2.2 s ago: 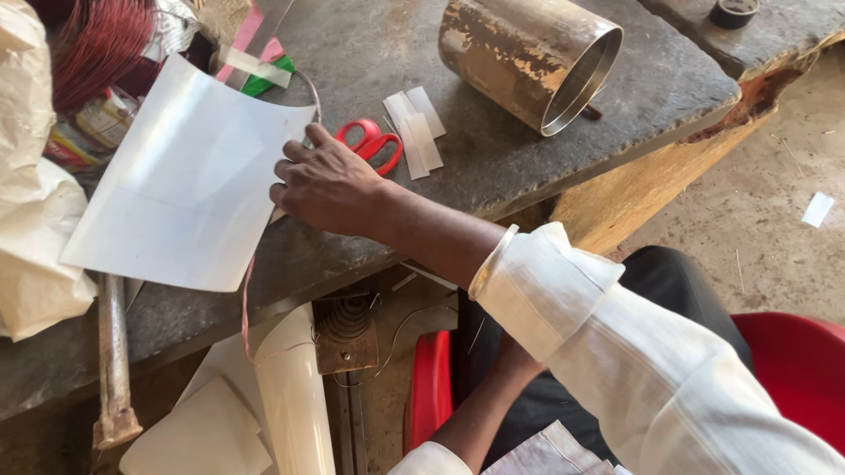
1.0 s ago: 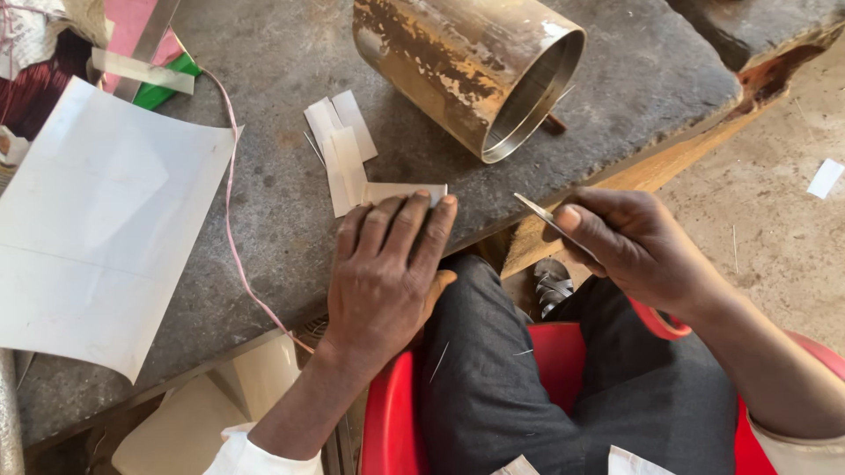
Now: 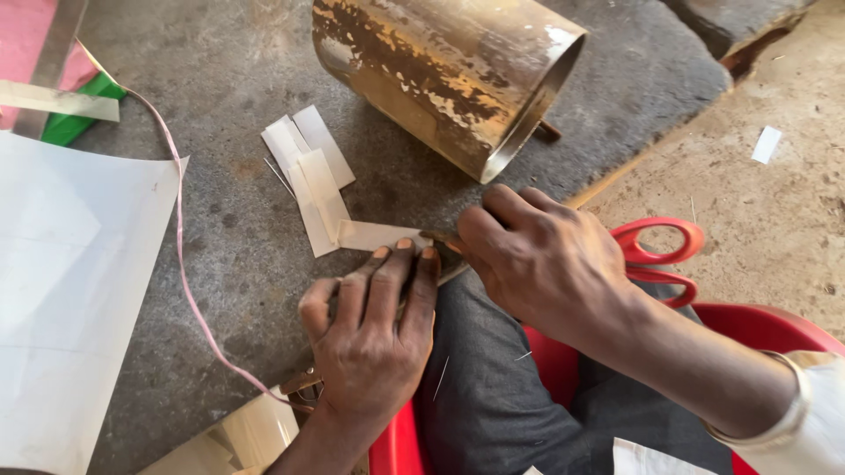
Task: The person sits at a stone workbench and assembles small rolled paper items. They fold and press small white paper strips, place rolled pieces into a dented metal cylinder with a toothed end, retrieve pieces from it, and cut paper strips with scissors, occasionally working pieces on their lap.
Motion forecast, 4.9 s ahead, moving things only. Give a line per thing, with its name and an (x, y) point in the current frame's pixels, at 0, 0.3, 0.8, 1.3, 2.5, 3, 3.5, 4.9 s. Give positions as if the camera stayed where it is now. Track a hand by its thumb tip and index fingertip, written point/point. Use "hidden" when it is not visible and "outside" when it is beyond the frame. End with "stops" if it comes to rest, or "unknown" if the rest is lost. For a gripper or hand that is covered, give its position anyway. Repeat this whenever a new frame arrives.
large red-handled scissors: (614, 257) (617, 257) (621, 240) (617, 253) (598, 252) (622, 259) (596, 238) (622, 235)
small white paper strip: (384, 237) (388, 231) (388, 230) (387, 228) (372, 232) (396, 210) (410, 218) (393, 217)
left hand: (420, 280)/(424, 250) (420, 275)/(416, 240) (416, 272)/(414, 236) (413, 280)/(409, 235) (358, 236)/(336, 239) (413, 237)/(374, 211) (430, 237)/(404, 200) (427, 256)/(435, 225)
right hand: (471, 250)/(486, 241) (448, 223)/(481, 220) (464, 248)/(489, 235) (453, 238)/(473, 227) (444, 238)/(472, 219) (452, 238)/(482, 231) (464, 214)/(502, 208) (459, 214)/(498, 201)

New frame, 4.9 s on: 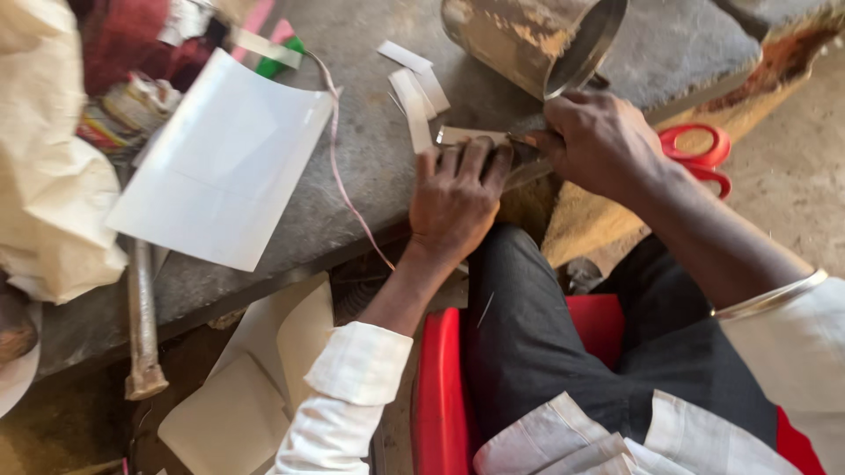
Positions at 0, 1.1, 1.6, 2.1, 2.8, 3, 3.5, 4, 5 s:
large red-handled scissors: (654, 153) (654, 149) (649, 146) (651, 157) (652, 144) (654, 148) (617, 152) (406, 148) (406, 148)
small white paper strip: (471, 136) (477, 133) (475, 135) (471, 137) (476, 132) (477, 130) hidden hidden (609, 273)
left hand: (493, 173)/(502, 144) (490, 163)/(492, 137) (484, 166)/(490, 137) (487, 186)/(490, 143) (489, 179)/(492, 138) (492, 185)/(493, 140) (510, 233)/(514, 215) (453, 280)/(452, 273) (604, 275)/(605, 270)
right hand: (522, 134)/(554, 127) (530, 139)/(563, 131) (528, 149)/(563, 137) (518, 137)/(547, 130) (529, 146)/(557, 133) (530, 140)/(560, 129) (489, 151)/(505, 135) (450, 264)/(436, 233) (626, 298)/(618, 256)

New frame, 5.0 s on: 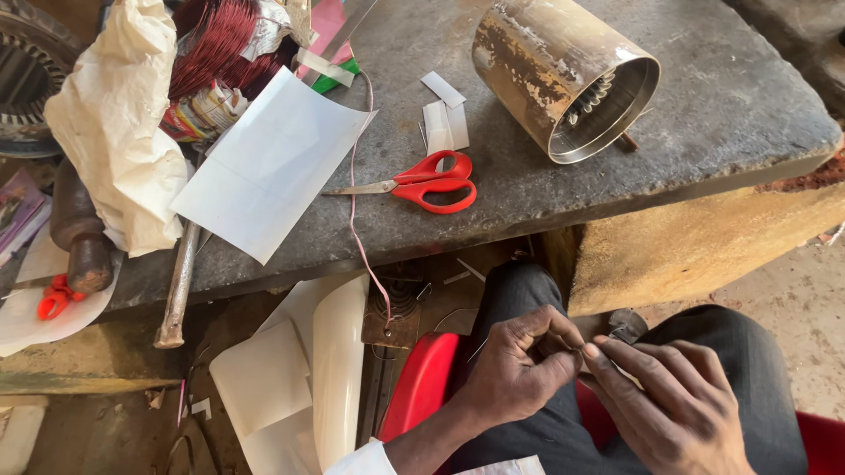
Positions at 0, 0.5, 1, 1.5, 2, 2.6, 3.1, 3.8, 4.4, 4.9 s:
worn metal cylinder with toothed interior: (565, 77) (565, 77) (565, 77) (551, 74) (533, 89) (530, 94) (530, 93) stops
small white paper strip: (582, 356) (612, 354) (602, 207) hidden hidden hidden hidden hidden hidden hidden
left hand: (577, 357)/(579, 352) (596, 348)/(602, 337) unknown
right hand: (596, 388)/(591, 343) (611, 374)/(615, 351) (609, 224)/(619, 207) (593, 117)/(601, 131) (566, 134)/(576, 126) (561, 132)/(566, 128) (559, 120)/(565, 116) (554, 114)/(564, 120) (541, 137)/(563, 125) (550, 142)/(565, 133)

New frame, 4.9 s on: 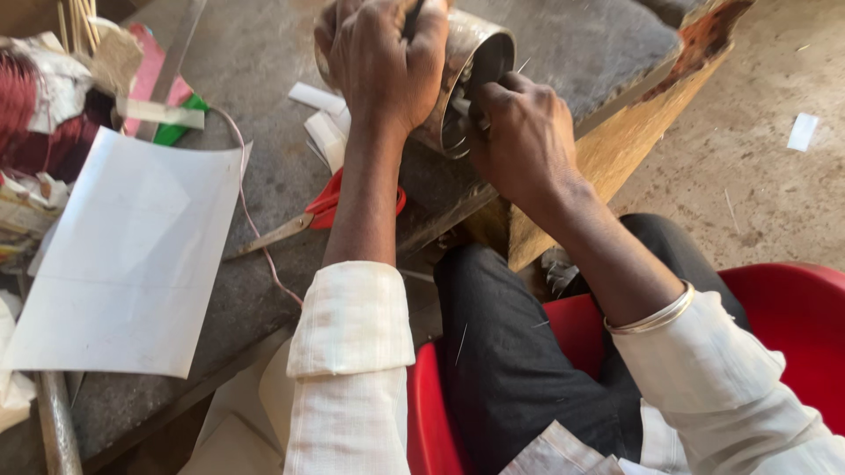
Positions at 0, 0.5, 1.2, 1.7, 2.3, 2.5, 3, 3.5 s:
worn metal cylinder with toothed interior: (422, 66) (425, 68) (399, 83) (390, 90) stops
left hand: (435, 3)/(432, 28) (430, 7)/(409, 34) (346, 32)/(359, 41) (360, 47)/(373, 57) (351, 58)/(365, 64) (351, 60)/(364, 65) (360, 55)/(374, 64) (344, 49)/(356, 62)
right hand: (463, 114)/(473, 101) (457, 102)/(461, 93) (466, 132)/(481, 60) (455, 122)/(476, 75) (454, 121)/(477, 72) stops

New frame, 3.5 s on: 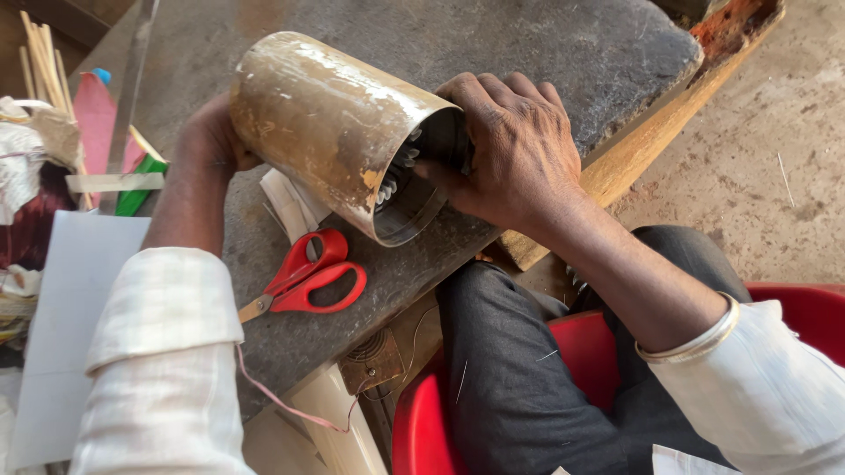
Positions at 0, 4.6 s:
right hand: (425, 170)/(444, 101) (640, 365)/(647, 362)

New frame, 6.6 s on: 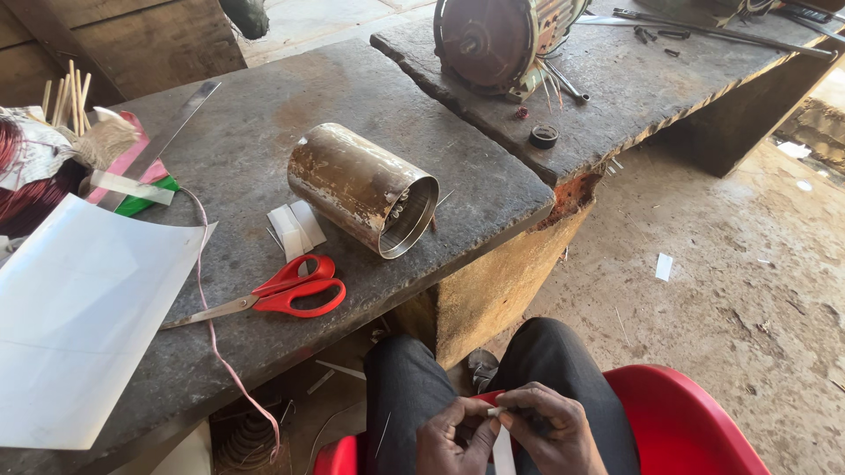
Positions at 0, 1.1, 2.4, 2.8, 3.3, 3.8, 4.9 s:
small white paper strip: (502, 446) (501, 449) (504, 428) (496, 413) (503, 456) (508, 450) (501, 434)
left hand: (497, 416)/(495, 406) (491, 416)/(493, 409) (506, 422)/(498, 411) (487, 424)/(476, 396) (500, 414)/(497, 413) (496, 413)/(499, 408) (498, 422)/(497, 420)
right hand: (504, 417)/(499, 403) (506, 423)/(502, 415) (517, 415)/(513, 411) (511, 411)/(510, 399) (510, 430)/(501, 409) (512, 422)/(503, 409) (510, 423)/(510, 418)

